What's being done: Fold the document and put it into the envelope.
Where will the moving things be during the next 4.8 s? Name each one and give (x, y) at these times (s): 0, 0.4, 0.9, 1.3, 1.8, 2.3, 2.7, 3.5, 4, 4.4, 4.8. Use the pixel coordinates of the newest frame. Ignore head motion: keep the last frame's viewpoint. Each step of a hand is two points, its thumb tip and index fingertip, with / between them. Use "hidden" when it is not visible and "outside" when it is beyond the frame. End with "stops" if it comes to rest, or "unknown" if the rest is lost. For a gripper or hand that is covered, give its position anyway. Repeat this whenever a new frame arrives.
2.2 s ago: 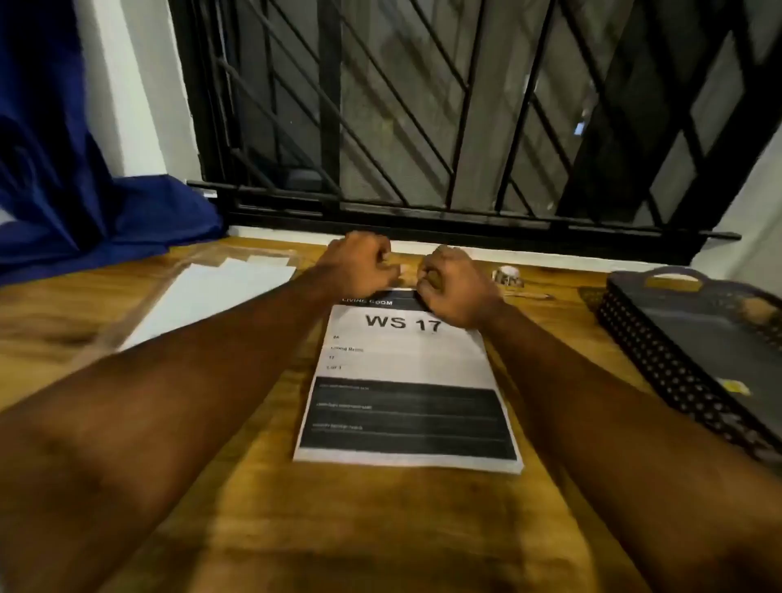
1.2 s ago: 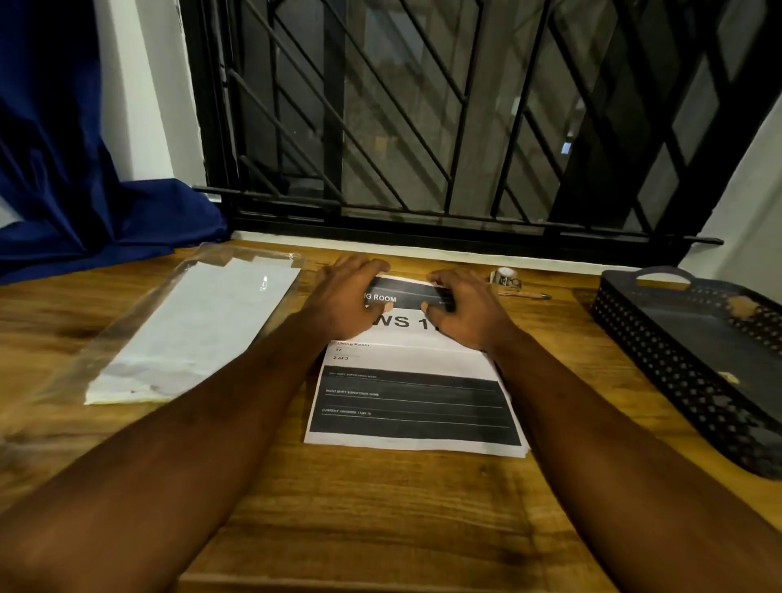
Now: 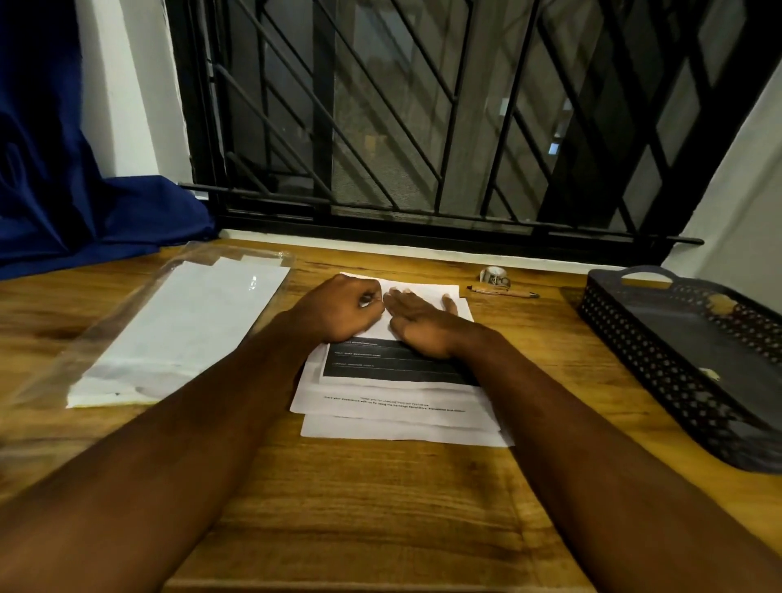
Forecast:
black-and-white WS 17 document: (401, 342) (410, 342) (409, 340) (412, 336) (407, 325) (390, 325) (401, 329) (405, 307) (386, 316) (402, 310) (390, 308)
clear plastic pack of envelopes: (183, 325) (183, 325) (183, 325) (183, 325) (183, 325) (183, 325) (183, 325) (183, 325) (183, 325) (183, 325) (165, 320)
left hand: (381, 306)/(377, 313) (385, 313)/(380, 309) (388, 317)/(394, 283) (393, 311)/(391, 283) (366, 303)/(383, 299) (352, 312)/(369, 313) (388, 324)/(380, 276) (364, 305)/(376, 300) (381, 310)/(379, 286) (381, 309)/(373, 283) (326, 291)/(296, 270)
right hand: (393, 316)/(386, 294) (422, 310)/(441, 290) (420, 308)/(438, 288) (417, 308)/(431, 281) (443, 314)/(424, 302) (408, 310)/(405, 289) (420, 310)/(434, 289) (454, 305)/(430, 295) (388, 308)/(383, 288) (419, 305)/(429, 287) (419, 308)/(429, 290)

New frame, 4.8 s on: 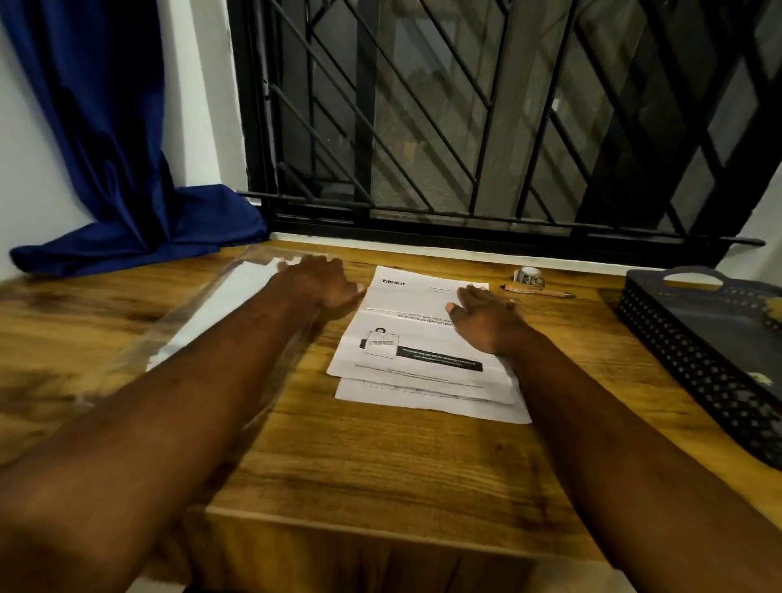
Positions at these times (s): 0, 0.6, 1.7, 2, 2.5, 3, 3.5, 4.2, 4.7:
black-and-white WS 17 document: (422, 303) (412, 303) (428, 321) stops
white envelope: hidden hidden hidden hidden hidden (247, 324) (248, 290) (235, 299) (230, 279)
clear plastic pack of envelopes: (226, 306) (269, 298) (229, 326) (236, 327) (242, 323) (231, 328) (237, 328) (252, 340) (254, 337)
left hand: (362, 286)/(335, 267) (346, 282)/(324, 270) (262, 362)/(288, 328) (263, 306)/(267, 311) (269, 303)/(276, 306) (254, 312)/(272, 312) (226, 326)/(244, 272) (236, 309)/(237, 291) (245, 287)/(240, 292)
right hand: (449, 304)/(460, 288) (439, 300)/(446, 286) (299, 321)/(296, 301) (275, 325)/(282, 307) (286, 329)/(283, 298) (284, 320)/(281, 309) (297, 259)/(292, 254) (262, 269)/(262, 250) (263, 239)/(272, 221)

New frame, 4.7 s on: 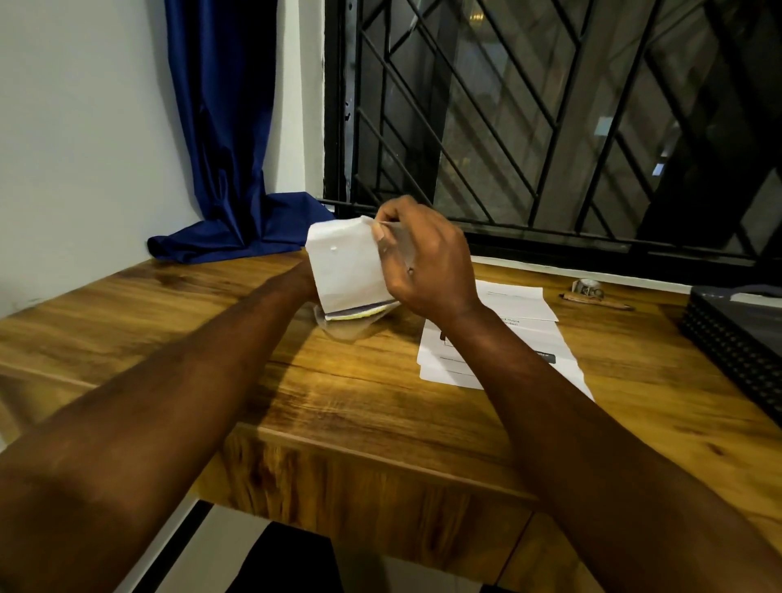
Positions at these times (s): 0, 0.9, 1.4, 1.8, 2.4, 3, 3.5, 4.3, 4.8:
white envelope: (351, 265) (365, 318) (356, 278) (387, 236) (459, 238) (474, 240) (440, 288) (447, 284) (410, 293)
clear plastic pack of envelopes: (354, 318) (364, 293) (349, 312) (355, 306) (368, 297) (408, 281) stops
left hand: (343, 277)/(343, 280) (361, 295)/(367, 290) (328, 295)/(339, 266) unknown
right hand: (380, 235)/(388, 220) (369, 320)/(380, 314) (383, 277)/(373, 247) (428, 192)/(426, 183) (511, 199)/(521, 181) (534, 208)/(540, 195) (513, 275)/(514, 257) (531, 274)/(522, 269) (478, 311)/(486, 290)

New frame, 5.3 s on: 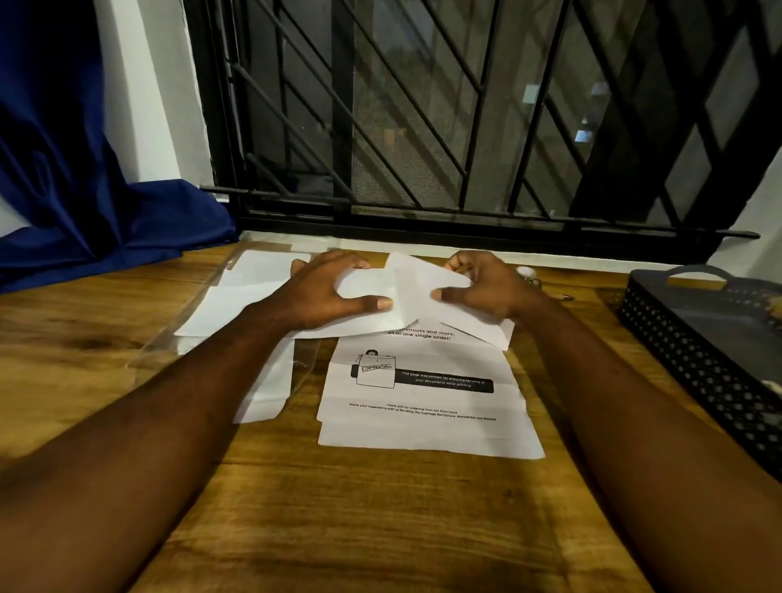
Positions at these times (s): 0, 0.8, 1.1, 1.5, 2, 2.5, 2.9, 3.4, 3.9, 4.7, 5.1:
black-and-white WS 17 document: (446, 300) (463, 308) (465, 309) (460, 322) (455, 316) (444, 321) (444, 321) (429, 312) (418, 310) (404, 306) (406, 309)
white envelope: (305, 308) (304, 317) (299, 316) (289, 314) (284, 307) (289, 309) (288, 310) (287, 306) (288, 307) stops
left hand: (386, 301)/(371, 269) (386, 306)/(368, 281) (366, 288)/(365, 279) (365, 281)/(367, 283) (368, 267)/(366, 279) (376, 270)/(375, 275) (367, 267)/(371, 271) (367, 262)/(370, 260) stops
right hand: (431, 294)/(443, 280) (454, 297)/(454, 290) (454, 300)/(450, 292) (445, 311)/(438, 303) (439, 297)/(435, 290) (412, 292)/(413, 285) (453, 304)/(448, 292) (446, 288)/(445, 286) (411, 290)/(418, 276) (399, 286)/(414, 271) (411, 303)/(419, 280)

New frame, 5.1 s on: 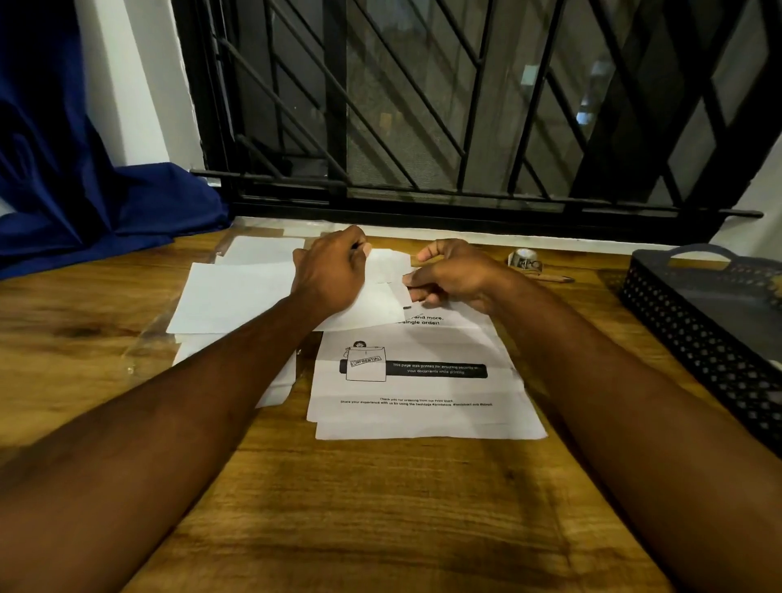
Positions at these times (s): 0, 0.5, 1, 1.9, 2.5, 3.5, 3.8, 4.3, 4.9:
white envelope: (286, 296) (285, 295) (291, 297) (286, 290) (293, 253) (323, 235) (352, 263) (381, 311) (383, 316)
left hand: (361, 242)/(363, 245) (360, 242)/(362, 241) (390, 261)/(374, 243) (423, 316)/(409, 276) (399, 260)/(406, 253) (426, 195)/(422, 188) (401, 219)/(396, 223) (432, 281)/(420, 283) (421, 284)/(430, 285)
right hand: (408, 286)/(417, 262) (410, 260)/(430, 245) (409, 262)/(418, 253) (426, 266)/(409, 262) (404, 271)/(398, 255) (436, 255)/(431, 259) (452, 271)/(452, 276) (472, 290)/(473, 286) (460, 318)/(456, 304)

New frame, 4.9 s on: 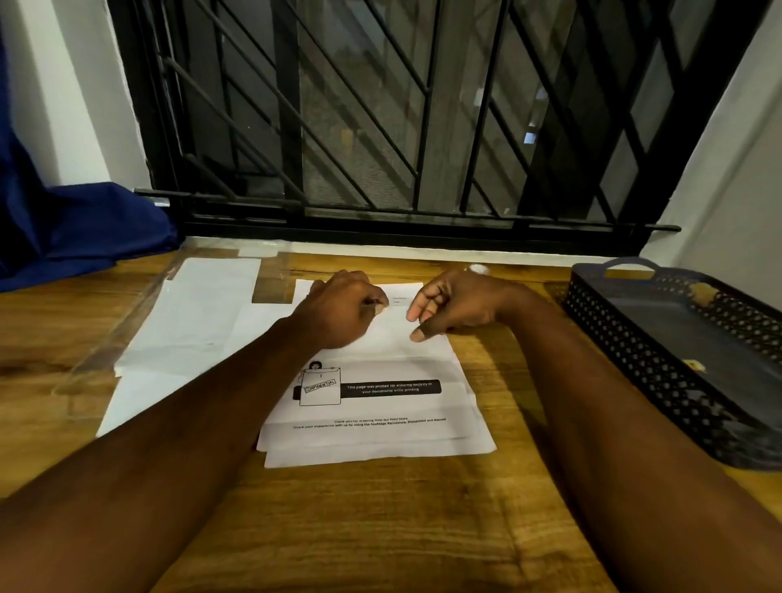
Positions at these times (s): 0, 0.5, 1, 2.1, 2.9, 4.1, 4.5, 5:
white envelope: (342, 336) (343, 333) (346, 333) (347, 333) (347, 333) (348, 340) (342, 337) (317, 323)
small printed sticker roll: (478, 270) (473, 275) (447, 248) (355, 247) (365, 248) (452, 275) (436, 258) (393, 243)
left hand: (379, 303)/(389, 303) (387, 301)/(381, 293) (386, 294)/(378, 284) (358, 266)/(352, 230) (369, 271)/(364, 239) (415, 339)/(395, 297) (410, 337)/(396, 290) (363, 272)/(358, 274)
right hand: (418, 335)/(414, 321) (469, 284)/(484, 263) (451, 248)/(451, 247) (378, 238)/(374, 262) (377, 244)/(372, 249) (453, 272)/(455, 272) (435, 256)/(437, 263) (400, 244)/(398, 252)

